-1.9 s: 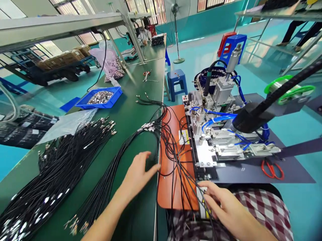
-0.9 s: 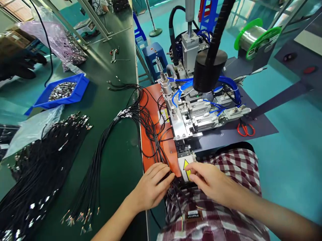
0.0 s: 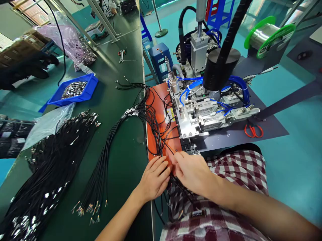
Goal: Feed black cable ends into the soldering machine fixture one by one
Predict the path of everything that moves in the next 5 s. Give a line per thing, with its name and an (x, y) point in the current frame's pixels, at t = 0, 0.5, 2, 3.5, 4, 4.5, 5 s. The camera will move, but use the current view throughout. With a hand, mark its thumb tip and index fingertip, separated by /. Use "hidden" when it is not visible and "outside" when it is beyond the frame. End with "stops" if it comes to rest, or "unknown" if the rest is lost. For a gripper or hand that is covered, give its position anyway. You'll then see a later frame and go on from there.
black cable: (161, 139) (162, 140) (162, 147) stops
left hand: (167, 177)/(173, 169) (187, 172)/(189, 163) (195, 154)/(193, 152) (194, 157)/(193, 159) (195, 159)/(193, 162) (194, 154)/(192, 157) (197, 157)/(194, 156)
right hand: (181, 163)/(177, 162) (202, 178)/(197, 173) (194, 158)/(196, 163) (197, 158)/(199, 159) (196, 157)/(197, 160) (199, 153)/(196, 154) (196, 153)/(199, 159)

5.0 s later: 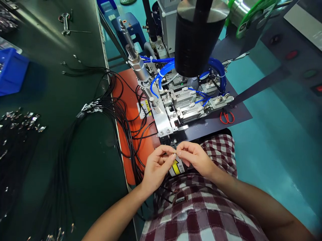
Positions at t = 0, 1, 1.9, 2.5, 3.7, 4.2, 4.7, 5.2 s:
left hand: (177, 155)/(174, 154) (166, 148)/(173, 143) stops
right hand: (176, 151)/(179, 156) (179, 139)/(181, 142) (177, 140)/(180, 143) (176, 140)/(179, 142) (180, 141)/(180, 144) (179, 141)/(179, 144) (179, 139)/(179, 142) (180, 138)/(180, 141)

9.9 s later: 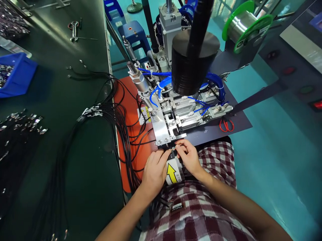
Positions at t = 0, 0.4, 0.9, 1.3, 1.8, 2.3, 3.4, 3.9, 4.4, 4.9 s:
left hand: (165, 160)/(172, 150) (164, 159)/(171, 150) (159, 167)/(162, 153) (158, 170)/(155, 154) (156, 169)/(154, 154) (156, 167)/(154, 152) (141, 181)/(145, 184) (135, 155)/(130, 156) (145, 169)/(142, 170) (137, 153)/(140, 160)
right hand: (177, 145)/(176, 146) (178, 145)/(177, 148) (175, 144)/(178, 151) (174, 144)/(178, 150) (189, 144)/(186, 148) (191, 146)/(188, 149) (179, 175)/(180, 181) (162, 188)/(158, 187) (168, 195)/(158, 185) (166, 158)/(163, 160)

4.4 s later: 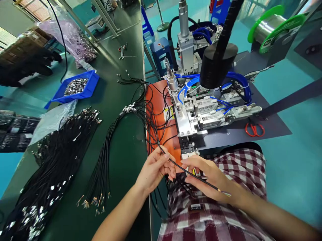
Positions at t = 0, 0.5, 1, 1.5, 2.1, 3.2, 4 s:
black cable: (158, 144) (160, 141) (148, 147) (152, 143) (154, 151) (148, 138) (153, 140)
left hand: (170, 153)/(167, 154) (164, 140)/(165, 147) (147, 163)/(147, 168) (145, 163)/(147, 166) (146, 162)/(149, 165) (150, 158)/(153, 153) (182, 169)/(186, 167)
right hand: (188, 178)/(181, 166) (188, 145)/(186, 146) (191, 147)/(187, 149) (195, 152)/(190, 152) (190, 178)/(180, 172) (192, 186)/(179, 185) (194, 175)/(192, 167)

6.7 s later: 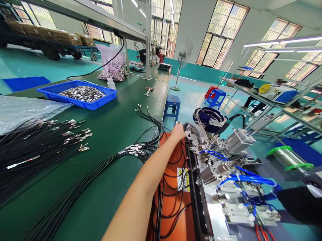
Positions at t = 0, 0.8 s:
black cable: (162, 132) (153, 150)
left hand: (186, 132)/(184, 129) (132, 146)/(129, 144)

